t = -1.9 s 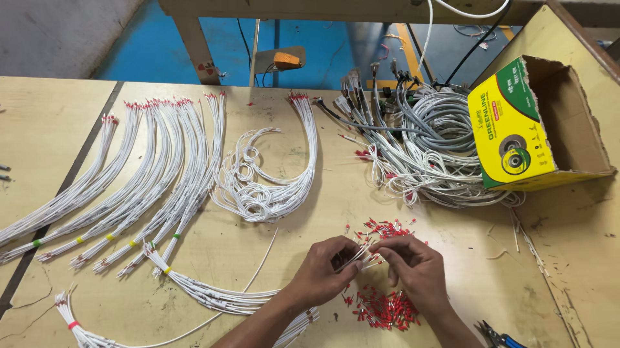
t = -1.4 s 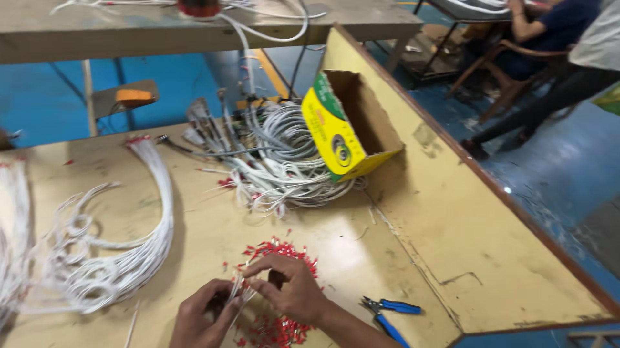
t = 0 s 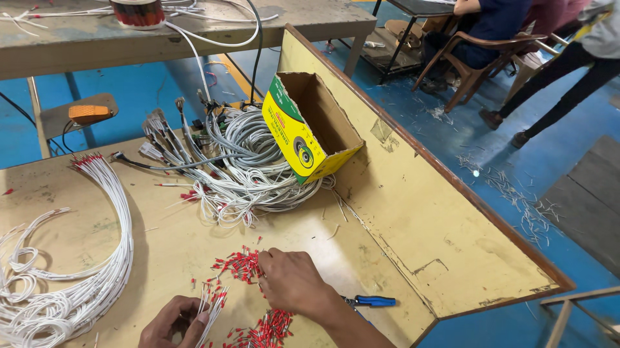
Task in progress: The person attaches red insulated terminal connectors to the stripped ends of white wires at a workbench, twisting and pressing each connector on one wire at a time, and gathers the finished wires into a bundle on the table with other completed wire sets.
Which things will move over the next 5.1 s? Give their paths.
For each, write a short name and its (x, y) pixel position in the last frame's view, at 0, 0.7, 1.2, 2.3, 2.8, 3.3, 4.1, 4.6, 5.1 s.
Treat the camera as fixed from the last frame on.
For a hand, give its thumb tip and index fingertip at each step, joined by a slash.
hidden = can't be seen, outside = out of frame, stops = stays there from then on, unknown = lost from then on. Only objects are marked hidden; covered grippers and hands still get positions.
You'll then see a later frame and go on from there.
right hand: (263, 282)/(268, 271) (263, 285)/(269, 277) (264, 283)/(269, 278) (245, 273)/(243, 268) (243, 274)/(236, 267) stops

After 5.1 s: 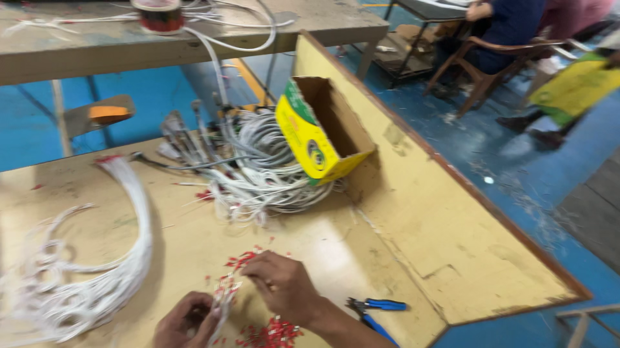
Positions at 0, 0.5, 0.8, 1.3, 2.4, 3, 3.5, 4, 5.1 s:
bundle of white wires with red terminals: (223, 305) (239, 295) (241, 295) (242, 295) (236, 296) (242, 294) (244, 297) (245, 297) (234, 303)
left hand: (221, 306)/(218, 300) (241, 300)/(235, 297) (242, 301)/(237, 298) (243, 301)/(238, 297) (236, 300)/(235, 297) (239, 299)/(237, 293) (244, 305)/(242, 298) (244, 304)/(242, 299) (229, 308)/(228, 301)
right hand: (254, 277)/(247, 271) (265, 271)/(262, 264) (267, 270)/(263, 262) (263, 275)/(259, 267) (282, 290)/(289, 283) (266, 276)/(268, 274) (271, 267)/(263, 265) (267, 276)/(258, 271) (242, 286)/(240, 281)

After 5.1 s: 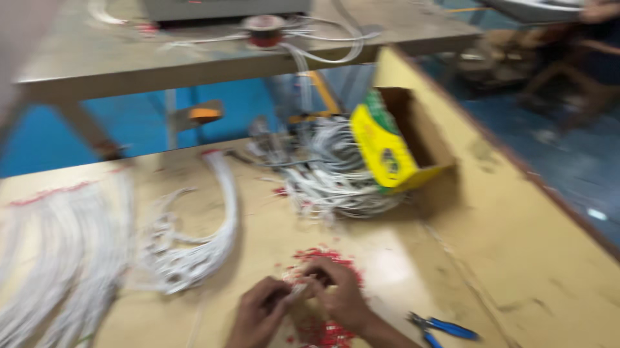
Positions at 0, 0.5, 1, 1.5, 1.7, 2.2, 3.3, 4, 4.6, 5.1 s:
right hand: (303, 279)/(302, 274) (298, 282)/(298, 276) (300, 281)/(300, 275) (301, 278)/(301, 272) (300, 279)/(300, 273) (299, 280)/(300, 274) (322, 265)/(322, 258) (325, 273)/(324, 260) (324, 269)/(327, 261) (325, 270)/(328, 265)

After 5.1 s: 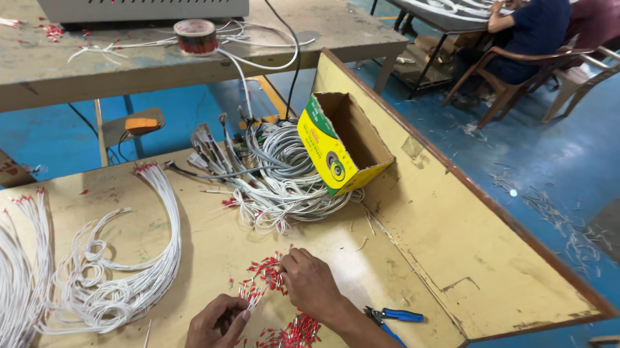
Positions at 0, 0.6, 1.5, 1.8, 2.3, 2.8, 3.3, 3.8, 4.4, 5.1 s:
bundle of white wires with red terminals: (250, 302) (247, 302) (239, 319) (236, 318) (241, 306) (234, 311) (239, 309) (241, 309) (226, 309) (233, 322)
left hand: (246, 313)/(245, 307) (246, 313)/(244, 307) (231, 295)/(232, 288) (236, 335)/(218, 328) (227, 332)/(220, 326) (224, 326)/(213, 325) (226, 339)/(220, 337) (227, 341)/(220, 336) (220, 335)/(208, 335) outside

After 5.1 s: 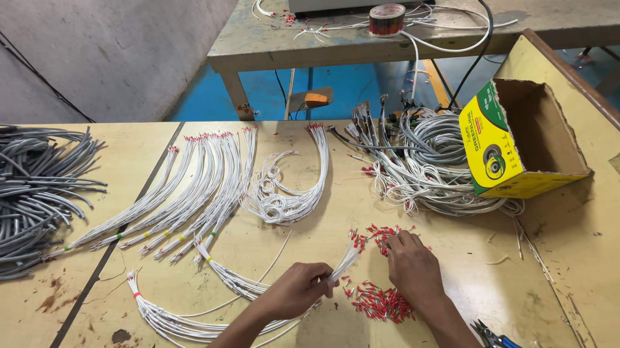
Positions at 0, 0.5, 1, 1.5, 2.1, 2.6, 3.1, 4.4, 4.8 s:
bundle of white wires with red terminals: (342, 266) (340, 268) (321, 266) (318, 264) (312, 262) (312, 259) (321, 256) (342, 267) (345, 268)
left hand: (331, 283)/(333, 285) (330, 287)/(331, 290) (320, 280)/(320, 280) (320, 276)/(319, 275) (317, 275)/(316, 276) (317, 275)/(316, 272) (326, 270)/(327, 266) (339, 288)/(339, 287) (339, 289)/(340, 287)
right hand: (389, 253)/(390, 245) (362, 263)/(359, 256) (347, 263)/(348, 262) (347, 266)/(348, 266) (347, 270)/(347, 268) (368, 251)/(373, 255) (374, 244)/(377, 244) (384, 254)/(383, 251) (386, 252)/(387, 247)

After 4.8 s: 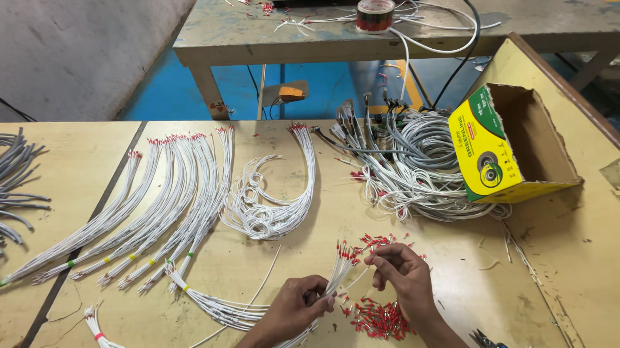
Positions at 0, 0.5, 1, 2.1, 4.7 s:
right hand: (377, 259)/(377, 253) (376, 263)/(375, 257) (373, 269)/(371, 253) (361, 284)/(360, 249) (323, 294)/(320, 291)

